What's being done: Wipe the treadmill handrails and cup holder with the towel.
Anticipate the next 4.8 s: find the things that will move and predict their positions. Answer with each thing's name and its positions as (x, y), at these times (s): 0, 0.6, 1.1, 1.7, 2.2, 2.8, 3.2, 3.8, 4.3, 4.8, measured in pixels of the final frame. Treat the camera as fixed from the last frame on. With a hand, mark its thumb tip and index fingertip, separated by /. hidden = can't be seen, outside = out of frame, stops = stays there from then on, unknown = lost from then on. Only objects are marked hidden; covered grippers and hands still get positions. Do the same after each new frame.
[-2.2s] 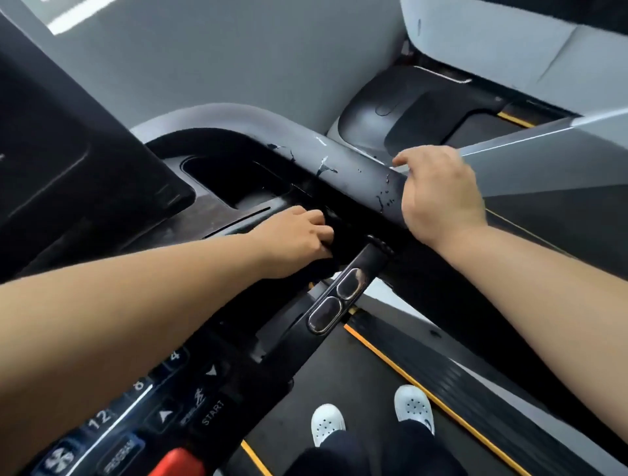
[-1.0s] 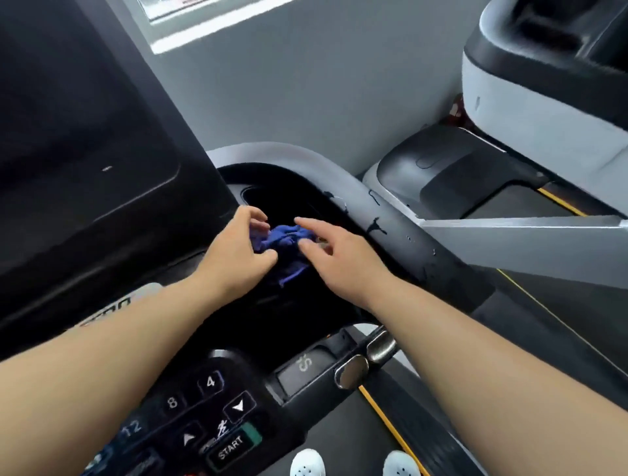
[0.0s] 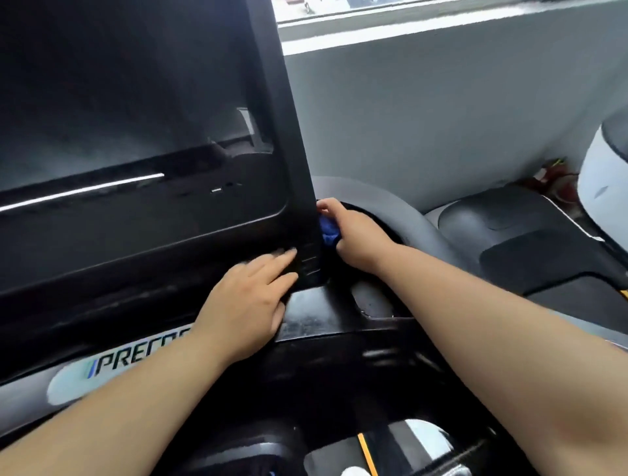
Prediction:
blue towel: (330, 231) (342, 259) (341, 242) (360, 295) (419, 311) (375, 229) (377, 231) (357, 232) (340, 233) (333, 236)
left hand: (277, 303)/(287, 285) (305, 305)/(312, 297) (311, 305)/(310, 299) (310, 304)/(310, 301) stops
right hand: (333, 239)/(316, 211) (342, 250)/(335, 248) (336, 256)/(325, 245) (353, 287)/(356, 296) (395, 305)/(380, 315) (383, 269)/(374, 270) (382, 270)/(372, 267) (402, 303)/(406, 306) (341, 240)/(337, 231) (345, 243)/(332, 234)

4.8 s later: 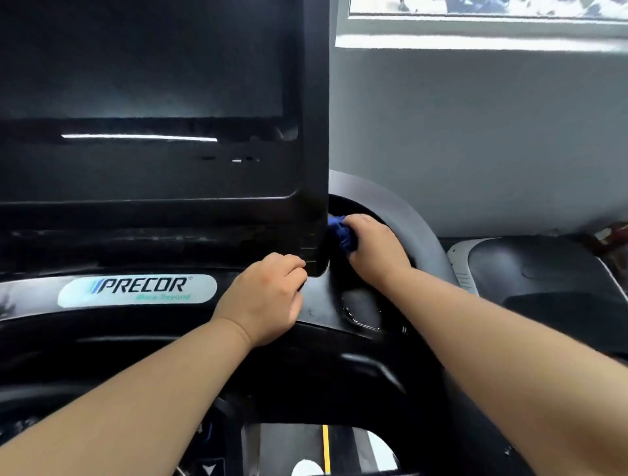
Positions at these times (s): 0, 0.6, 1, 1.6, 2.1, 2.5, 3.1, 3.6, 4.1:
blue towel: (341, 234) hidden hidden (351, 322) (363, 351) (396, 378) (444, 370) outside outside
left hand: (294, 292)/(297, 290) (292, 290)/(294, 289) (294, 290)/(294, 291) (309, 311)/(353, 285) (335, 375)/(352, 348) (370, 389)/(374, 388) (447, 407)/(458, 371) outside outside
right hand: (350, 243)/(340, 231) (378, 269)/(378, 273) (392, 307)/(402, 317) (324, 347)/(349, 289) outside outside outside outside outside

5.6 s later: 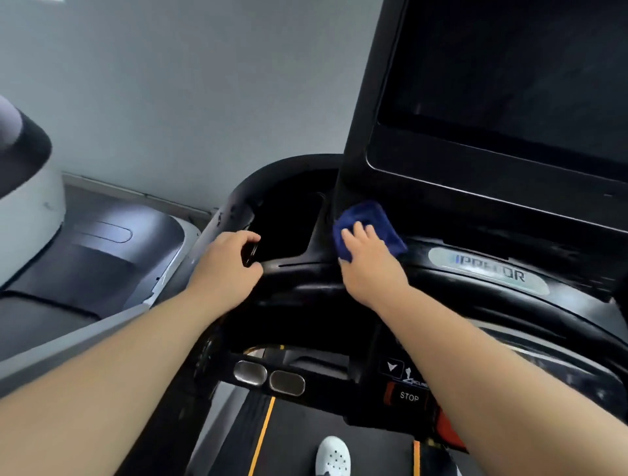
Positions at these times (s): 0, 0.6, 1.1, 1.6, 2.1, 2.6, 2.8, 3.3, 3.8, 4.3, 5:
blue towel: (367, 228) (253, 243) (287, 192) (273, 192) (323, 167) (270, 201) (250, 243) (298, 218) (289, 245) (282, 232) (272, 215)
left hand: (254, 261)/(258, 234) (211, 252)/(228, 239) (207, 244)/(224, 240) (235, 200)/(251, 190) (241, 192)/(256, 188) (238, 185)/(254, 183) (246, 199)/(260, 194) (245, 206)/(260, 200) (246, 205)/(261, 200) (249, 208)/(265, 203) (244, 206)/(263, 203)
right hand: (341, 260)/(341, 233) (254, 246)/(256, 251) (280, 197)/(286, 186) (275, 201)/(275, 189) (304, 178)/(335, 170) (270, 225)/(266, 197) (264, 258)/(248, 263) (283, 242)/(290, 254) (296, 238)/(295, 238) (262, 247)/(264, 253) (278, 206)/(279, 207)

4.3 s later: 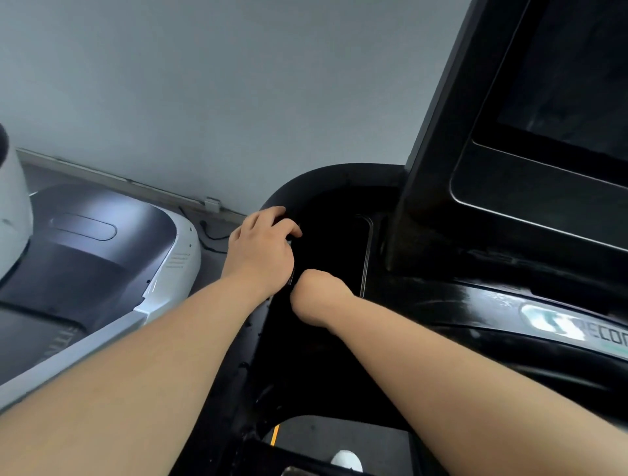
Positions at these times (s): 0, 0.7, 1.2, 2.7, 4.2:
blue towel: (321, 270) (307, 246) (303, 252) (334, 269) (295, 398)
left hand: (281, 240)/(301, 232) (275, 238)/(297, 233) (276, 240)/(297, 235) (275, 237)/(296, 234) (289, 428)/(288, 405)
right hand: (301, 294)/(300, 298) (317, 237)/(314, 233) (317, 245)/(311, 238) (343, 270)/(332, 270) (432, 374)/(420, 338)

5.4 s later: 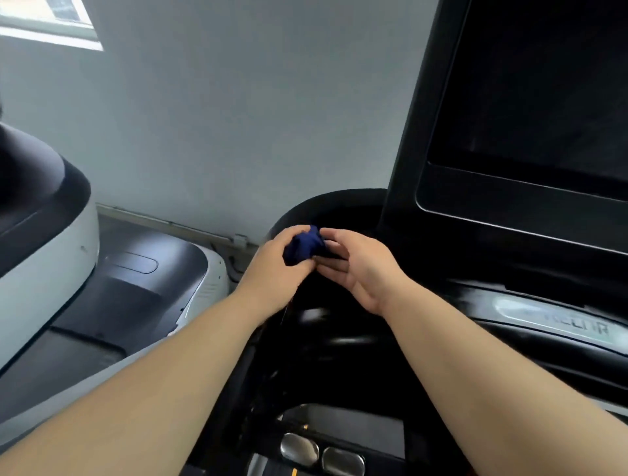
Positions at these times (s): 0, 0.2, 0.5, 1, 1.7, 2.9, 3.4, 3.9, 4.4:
blue towel: (307, 244) (321, 215) (360, 194) (379, 178) (344, 196) (305, 211) (304, 210) (280, 213) (267, 223)
left hand: (315, 258)/(314, 226) (315, 222)/(318, 204) (371, 207)/(363, 192) (385, 194)/(391, 198) (353, 190)/(340, 201) (313, 224)/(320, 206) (317, 221)/(318, 204) (237, 242)/(237, 219) (239, 265)/(250, 258)
right hand: (332, 236)/(317, 232) (404, 198)/(396, 176) (403, 164)/(411, 122) (393, 166)/(411, 127) (396, 167)/(411, 126) (396, 166)/(410, 125) (375, 176)/(366, 146) (279, 214)/(276, 207) (268, 214)/(269, 220)

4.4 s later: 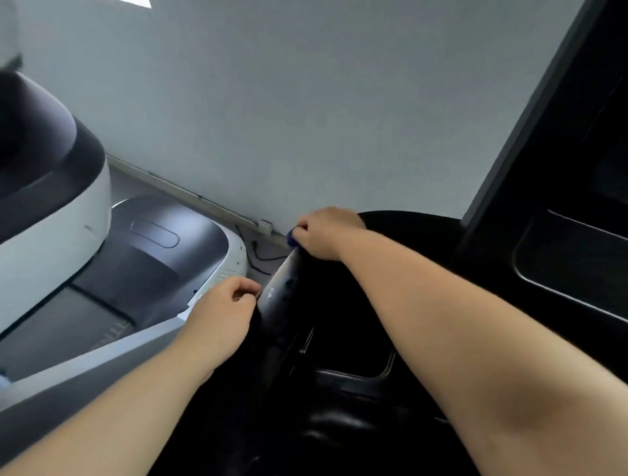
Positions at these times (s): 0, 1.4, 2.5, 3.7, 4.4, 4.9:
blue towel: (293, 238) (250, 295) (242, 363) (188, 374) outside outside
left hand: (248, 293)/(264, 287) (185, 367)/(195, 383) outside outside outside outside
right hand: (296, 229)/(296, 234) (259, 287)/(246, 280) (234, 392)/(239, 344) (175, 358)/(208, 356) (269, 441)/(237, 393) (270, 426)/(238, 385)

